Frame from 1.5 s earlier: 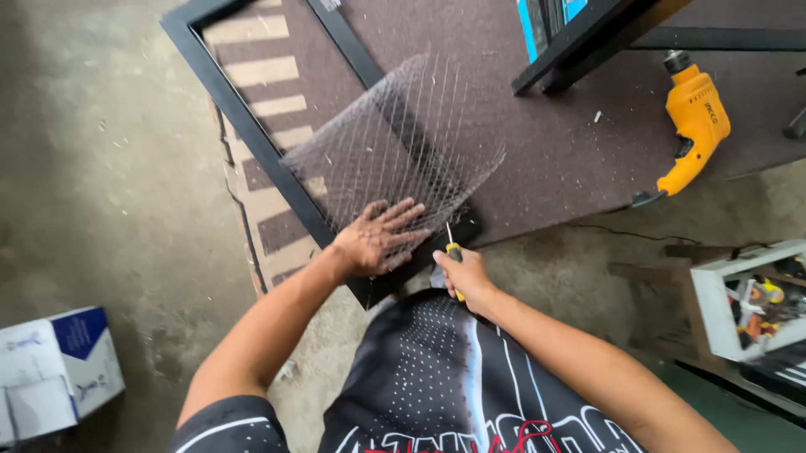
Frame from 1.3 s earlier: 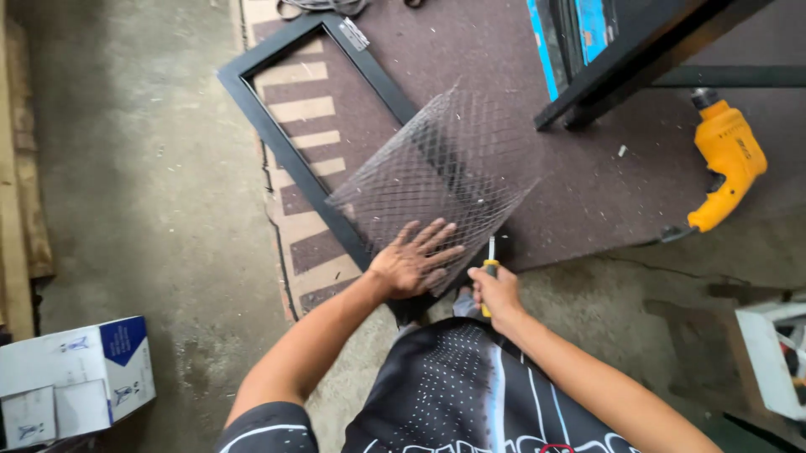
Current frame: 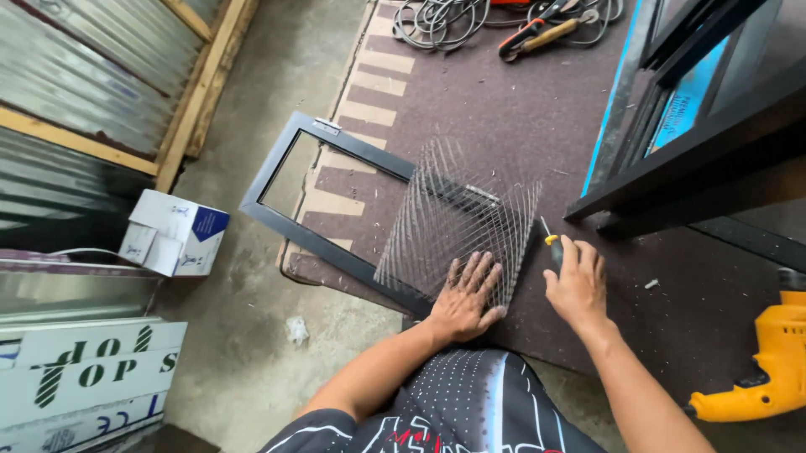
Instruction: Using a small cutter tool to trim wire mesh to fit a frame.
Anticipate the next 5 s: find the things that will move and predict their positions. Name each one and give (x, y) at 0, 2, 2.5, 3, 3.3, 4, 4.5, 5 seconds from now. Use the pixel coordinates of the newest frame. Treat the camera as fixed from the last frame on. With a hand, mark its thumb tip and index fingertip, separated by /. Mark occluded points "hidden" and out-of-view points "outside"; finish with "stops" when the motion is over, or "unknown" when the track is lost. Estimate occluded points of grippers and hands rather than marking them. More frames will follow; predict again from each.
wire mesh sheet: (460, 233) (476, 245) stops
tangled gray rubber spline cord: (451, 18) (451, 18) outside outside outside outside (503, 83) (506, 120)
left hand: (502, 310)/(496, 266) (485, 17)/outside (354, 68)/(356, 60) (323, 8)/(340, 15) outside outside outside (425, 47)/(452, 17)

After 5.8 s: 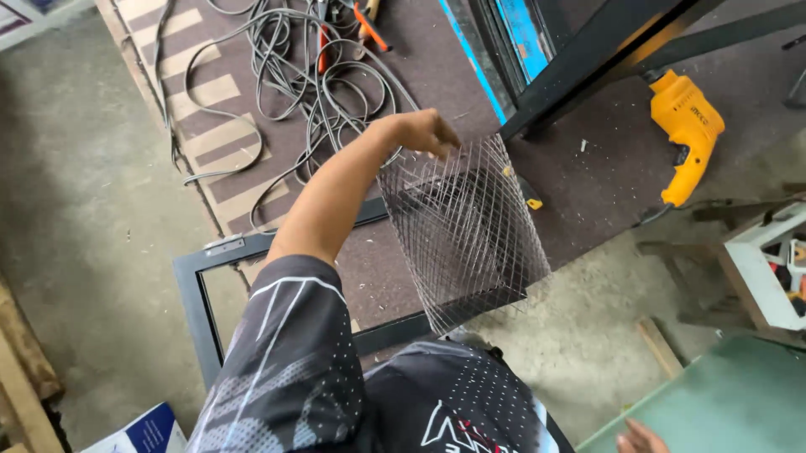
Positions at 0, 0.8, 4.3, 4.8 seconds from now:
wire mesh sheet: (463, 233) (463, 233) (463, 233) (488, 262)
tangled gray rubber spline cord: (309, 82) (297, 156) (359, 177) (359, 132)
left hand: (445, 153)/(459, 146) (366, 335)/(360, 316) (148, 106)/(153, 94) (560, 319)/(568, 300)
right hand: (620, 424)/(631, 411) (419, 329)/(405, 311) (759, 199)/(719, 201) (560, 276)/(548, 269)

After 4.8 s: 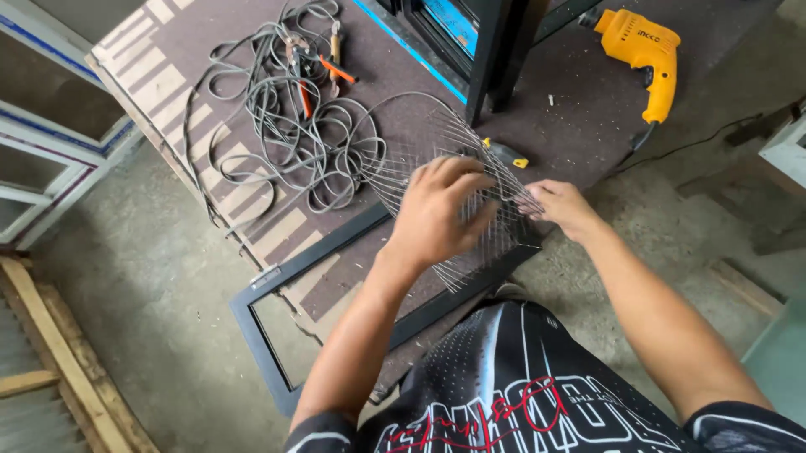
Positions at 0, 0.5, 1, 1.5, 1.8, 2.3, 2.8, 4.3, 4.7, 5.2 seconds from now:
wire mesh sheet: (456, 201) (476, 203) (435, 228) (382, 250) (362, 268) (373, 263) (372, 258) (384, 255) (388, 252) (371, 240)
yellow and gray screwdriver: (504, 152) (504, 152) (504, 152) (504, 152) (504, 152) (504, 152) (504, 152) (489, 245) (488, 236) (494, 216)
tangled gray rubber spline cord: (296, 126) (365, 129) (364, 154) (344, 158) (350, 158) (365, 160) (465, 209) stops
left hand: (487, 201)/(485, 180) (514, 183)/(460, 135) (413, 206)/(323, 203) (266, 261)/(245, 246) (263, 302)/(201, 317) (305, 303)/(249, 273) (417, 246)/(392, 216) (475, 274)/(466, 249) (476, 272)/(472, 238) (480, 268)/(474, 235)
right hand: (535, 192)/(524, 191) (550, 199)/(536, 196) (525, 209)/(517, 212) (520, 195)/(519, 194) (519, 191)/(516, 182) (541, 168)/(537, 159) (532, 147)/(535, 123) (503, 254)/(491, 236) (494, 248)/(489, 237) (500, 218)/(499, 211)

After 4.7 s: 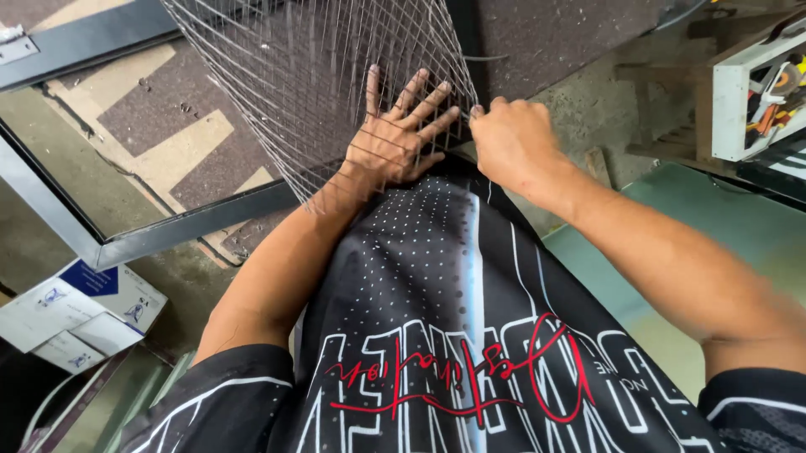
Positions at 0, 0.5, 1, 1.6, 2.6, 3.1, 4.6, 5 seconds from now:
wire mesh sheet: (330, 88) (306, 59) (292, 53) (323, 84) (326, 89) (319, 34) outside (360, 40)
yellow and gray screwdriver: (476, 113) (503, 84) (533, 33) (525, 70) (525, 70) outside outside outside
tangled gray rubber spline cord: (485, 58) (485, 58) (485, 58) (451, 69) (435, 57) outside stops
wooden-handled spline roller: hidden hidden hidden hidden hidden hidden outside (567, 115)
left hand: (444, 158)/(457, 109) (453, 154)/(462, 106) (454, 157)/(463, 108) (451, 164)/(457, 113) (455, 161)/(461, 111) (445, 158)/(457, 108) (490, 122)/(516, 93) (494, 149)/(507, 96)
right hand: (484, 134)/(481, 116) (515, 93)/(518, 82) (489, 63)/(496, 60) (460, 100)/(463, 99) (459, 90)/(460, 91) (537, 30)/outside outside (568, 115)/(550, 129)

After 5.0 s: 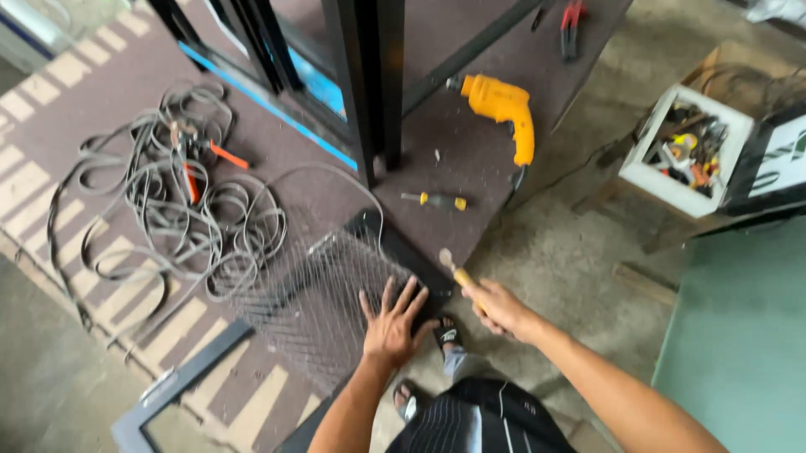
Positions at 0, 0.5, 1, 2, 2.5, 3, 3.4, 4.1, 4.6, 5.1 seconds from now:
wire mesh sheet: (321, 308) (299, 324) (268, 337) (284, 328) (283, 330) (286, 344) (287, 342) (305, 342) (304, 336) (299, 335)
wooden-handled spline roller: (469, 284) (377, 274) (288, 376) (457, 293) (451, 303) (447, 301) (439, 297) (422, 272) (414, 264) (404, 257)
right hand: (467, 286)/(467, 296) (370, 295)/(380, 293) (305, 389)/(315, 355) (452, 295)/(461, 299) (443, 300)/(462, 307) (439, 304)/(456, 301) (430, 299)/(445, 296) (414, 278)/(430, 275) (406, 270)/(423, 266) (390, 262)/(408, 258)

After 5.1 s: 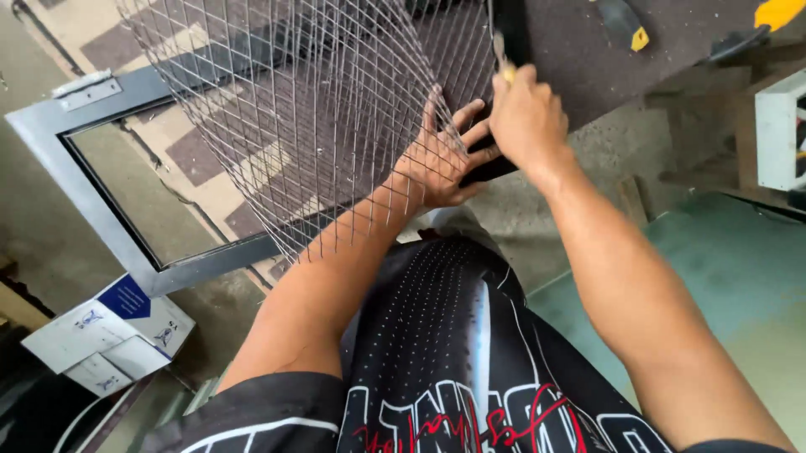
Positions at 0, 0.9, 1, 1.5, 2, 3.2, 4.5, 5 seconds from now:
wire mesh sheet: (321, 113) (321, 106) (319, 110) (321, 111) (334, 111) (417, 103) (250, 174) (269, 132)
wooden-handled spline roller: (509, 76) (495, 35) (515, 55) (501, 31) (595, 61) (577, 15) stops
left hand: (481, 192)/(501, 144) (477, 192)/(500, 143) (477, 191)/(501, 142) (480, 192)/(504, 142) (488, 196)/(507, 142) (529, 189)/(529, 135) (109, 293)/(93, 288) (140, 241)/(138, 233)
right hand: (492, 73)/(515, 79) (488, 47)/(512, 57) (501, 51)/(523, 62) (488, 29)/(513, 40) (590, 66)/(603, 54) (550, 144)/(543, 98) (334, 249)/(250, 268) (372, 236)/(353, 207)

